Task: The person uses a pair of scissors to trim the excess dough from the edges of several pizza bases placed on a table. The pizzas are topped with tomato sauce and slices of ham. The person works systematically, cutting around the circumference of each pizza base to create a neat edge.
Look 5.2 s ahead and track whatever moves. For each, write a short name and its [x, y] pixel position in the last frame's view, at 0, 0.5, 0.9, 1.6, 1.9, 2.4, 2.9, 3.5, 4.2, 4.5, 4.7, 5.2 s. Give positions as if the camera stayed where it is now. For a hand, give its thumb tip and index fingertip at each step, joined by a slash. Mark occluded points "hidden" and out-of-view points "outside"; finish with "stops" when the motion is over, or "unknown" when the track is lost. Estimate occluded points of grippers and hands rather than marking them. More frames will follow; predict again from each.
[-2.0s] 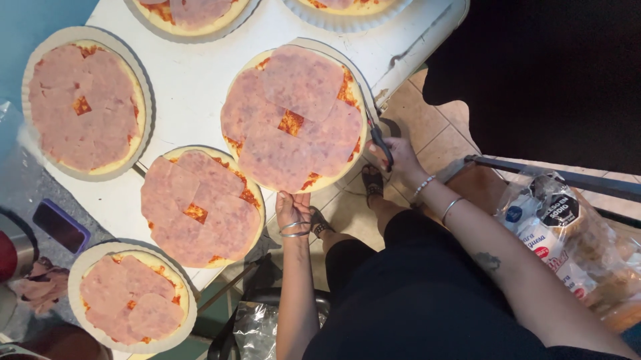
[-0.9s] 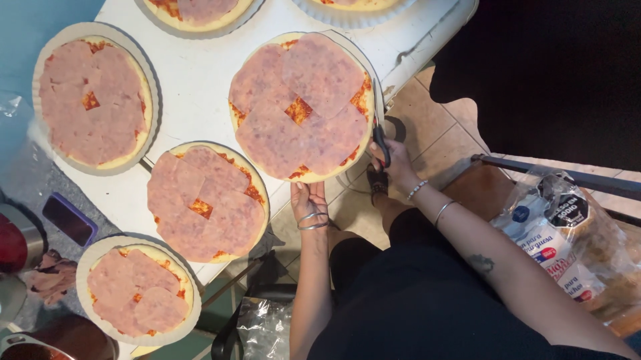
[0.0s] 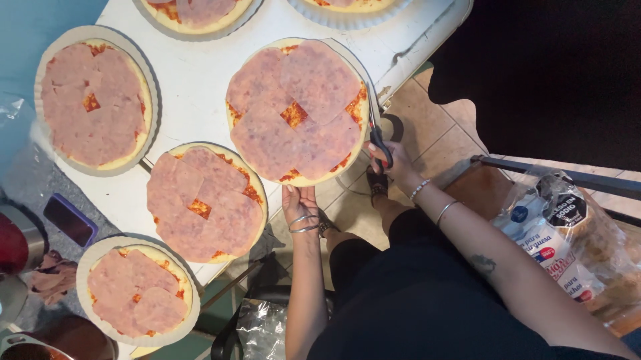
black-handled scissors: [377, 133] [375, 135] [378, 125] [368, 154] [369, 142] [370, 135] [374, 137] stops
left hand: [291, 186]/[287, 174] [288, 186]/[283, 175] [288, 187]/[283, 176] [301, 184]/[299, 171] [300, 181]/[298, 169] [300, 181]/[297, 170] [297, 185]/[295, 173] [285, 186]/[285, 175] [287, 180]/[284, 168] [284, 181]/[283, 170] [284, 180]/[283, 170] [279, 183]/[278, 174]
right hand: [366, 143]/[368, 156] [364, 147]/[369, 153] [366, 138]/[370, 140] [356, 165]/[355, 165] [358, 153]/[360, 156] [360, 148]/[362, 152] [363, 150]/[368, 156] [366, 154]/[379, 164] [364, 153]/[367, 155] [362, 156]/[365, 160] [364, 150]/[367, 153] [364, 156]/[373, 165]

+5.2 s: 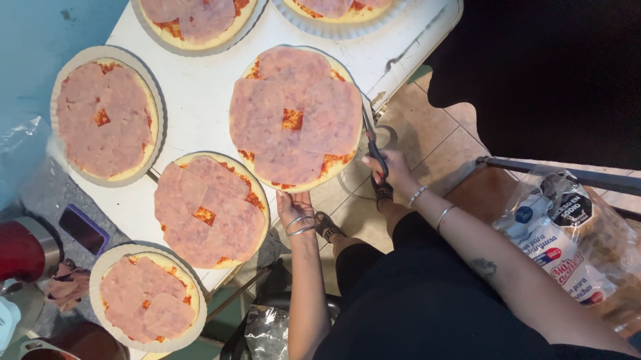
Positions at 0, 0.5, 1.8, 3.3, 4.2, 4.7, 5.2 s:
black-handled scissors: [372, 143] [376, 138] [375, 131] [395, 142] [399, 131] [331, 44] [327, 37]
left hand: [280, 189]/[279, 181] [284, 189]/[281, 181] [284, 190]/[281, 182] [249, 265]/[245, 267] [297, 221]/[293, 218] [283, 188]/[267, 182] [286, 188]/[270, 179]
right hand: [361, 160]/[370, 169] [366, 151]/[366, 154] [364, 142]/[372, 151] [385, 158]/[383, 152] [379, 142]/[385, 133] [334, 61]/[333, 48] [325, 63]/[324, 48]

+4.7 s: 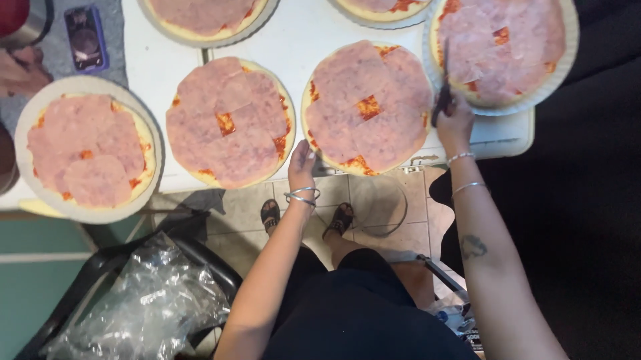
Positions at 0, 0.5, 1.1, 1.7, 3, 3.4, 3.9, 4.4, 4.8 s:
black-handled scissors: [445, 88] [447, 81] [452, 158] [352, 209] [152, 230] [148, 231] [137, 227] [153, 223] [154, 222]
large ham pizza on paper plate: [368, 108] [370, 107] [357, 133] stops
small ham pizza on paper plate: [88, 150] [88, 150] [88, 150] [98, 150] [111, 158] [102, 161] [91, 170] [84, 174] [86, 174]
left hand: [313, 155]/[301, 140] [313, 157]/[305, 139] [301, 188]/[301, 172] [126, 222]/[125, 229] [148, 216]/[148, 214] [139, 222]/[140, 220] [131, 228]/[131, 231] [122, 232]/[128, 232] [123, 237]/[131, 231]
right hand: [435, 101]/[442, 92] [427, 96]/[436, 86] [445, 149]/[463, 152] [338, 228]/[343, 216] [144, 238]/[148, 242] [141, 239]/[142, 244] [131, 232]/[133, 245] [145, 229]/[147, 243] [146, 230]/[149, 243]

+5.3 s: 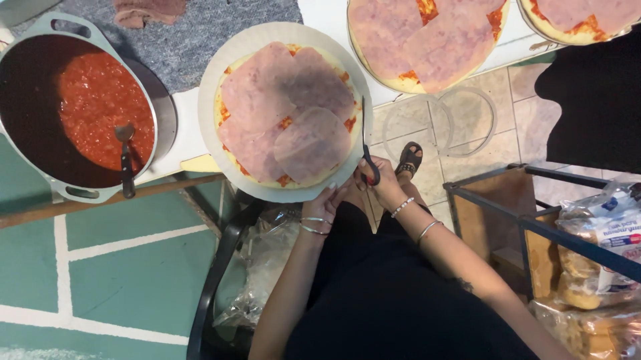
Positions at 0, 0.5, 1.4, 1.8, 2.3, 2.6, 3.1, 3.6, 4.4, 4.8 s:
small ham pizza on paper plate: [286, 113] [286, 119] [285, 119] [280, 122] [284, 119] [282, 120] [277, 123] stops
left hand: [334, 179]/[339, 173] [328, 189]/[334, 186] [317, 200]/[319, 190] [303, 205]/[299, 190] [305, 201]/[302, 187] [296, 202]/[298, 192] [289, 205]/[294, 200] [272, 207]/[273, 195] [259, 208]/[263, 194] [261, 207]/[264, 191]
right hand: [357, 158]/[361, 175] [355, 165]/[363, 179] [353, 166]/[359, 175] [351, 160]/[359, 174] [353, 157]/[372, 180] [352, 164]/[361, 173] [353, 161]/[362, 184] [352, 166]/[357, 179] [353, 172]/[358, 183] [351, 161]/[360, 177]

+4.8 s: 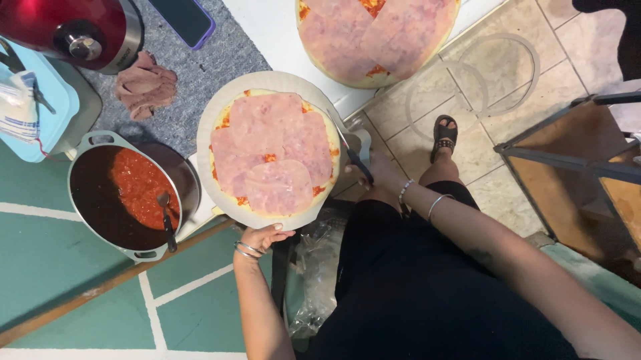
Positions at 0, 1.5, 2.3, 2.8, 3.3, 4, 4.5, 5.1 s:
black-handled scissors: [352, 154] [342, 156] [341, 158] [336, 147] [340, 158] [340, 154] [336, 143] [329, 135]
small ham pizza on paper plate: [271, 151] [265, 141] [262, 141] [260, 141] [266, 145] stops
left hand: [281, 228]/[283, 212] [308, 202]/[297, 188] [295, 209]/[284, 195] [293, 210]/[286, 196] [281, 216]/[275, 202] stops
right hand: [343, 166]/[358, 177] [335, 167]/[353, 178] [335, 173]/[346, 181] [328, 162]/[345, 168] [333, 169]/[342, 174] [330, 168]/[349, 179] [328, 161]/[345, 167] [321, 148]/[342, 160]

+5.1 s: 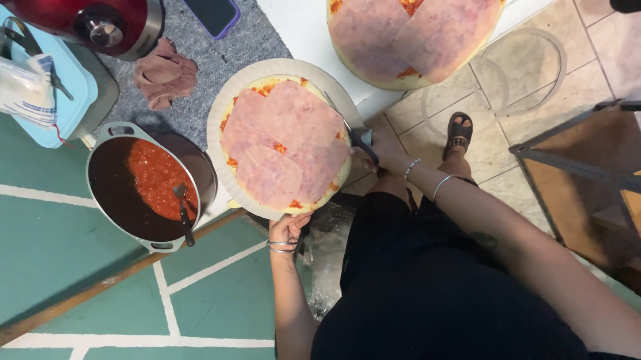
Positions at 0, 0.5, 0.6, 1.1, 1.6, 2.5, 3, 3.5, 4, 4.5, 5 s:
black-handled scissors: [354, 136] [351, 128] [351, 128] [370, 157] [406, 134] [357, 121] [370, 174] [351, 166] [348, 170] [341, 146] [344, 144]
small ham pizza on paper plate: [284, 140] [285, 143] [286, 144] [285, 146] [283, 139] [275, 125] stops
left hand: [294, 215]/[290, 198] [295, 218]/[289, 201] [295, 218]/[289, 201] [283, 219]/[279, 203] [284, 213]/[279, 203] [256, 203]/[254, 194] [314, 187]/[308, 178] [312, 189]/[309, 184] stops
right hand: [344, 150]/[365, 163] [335, 146]/[359, 161] [340, 152]/[359, 165] [362, 169]/[382, 187] [388, 144]/[391, 118] [353, 132]/[356, 114] [354, 184]/[355, 176] [344, 175]/[342, 186] [338, 177]/[333, 191] [330, 160]/[330, 172] [331, 154]/[337, 165]

